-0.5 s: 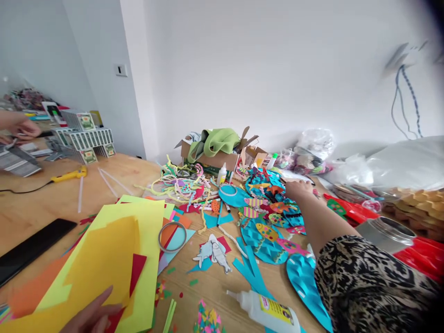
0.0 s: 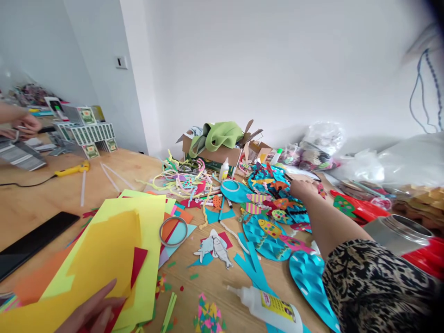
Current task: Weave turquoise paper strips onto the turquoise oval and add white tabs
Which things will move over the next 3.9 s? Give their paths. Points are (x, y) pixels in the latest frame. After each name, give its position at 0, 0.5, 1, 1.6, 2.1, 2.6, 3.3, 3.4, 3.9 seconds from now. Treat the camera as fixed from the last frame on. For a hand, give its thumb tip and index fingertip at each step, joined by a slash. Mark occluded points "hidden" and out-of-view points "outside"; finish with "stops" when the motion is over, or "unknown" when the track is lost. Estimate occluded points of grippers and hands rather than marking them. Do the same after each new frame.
thin tape ring: (173, 231) (173, 231) (173, 231) (173, 231) (173, 231) (173, 231) (173, 231) (173, 231) (185, 206)
tangle of pastel strips and cords: (185, 181) (185, 181) (185, 181) (179, 180) (175, 179) (181, 180) (181, 185) (181, 184) (177, 180)
right hand: (288, 185)/(291, 181) (258, 150)/(255, 152) (193, 202)/(193, 195) (185, 185)/(186, 181) (188, 188)/(191, 183) (170, 201)/(174, 195) (195, 169)/(187, 186) (192, 169)/(188, 179) (181, 198)/(179, 191)

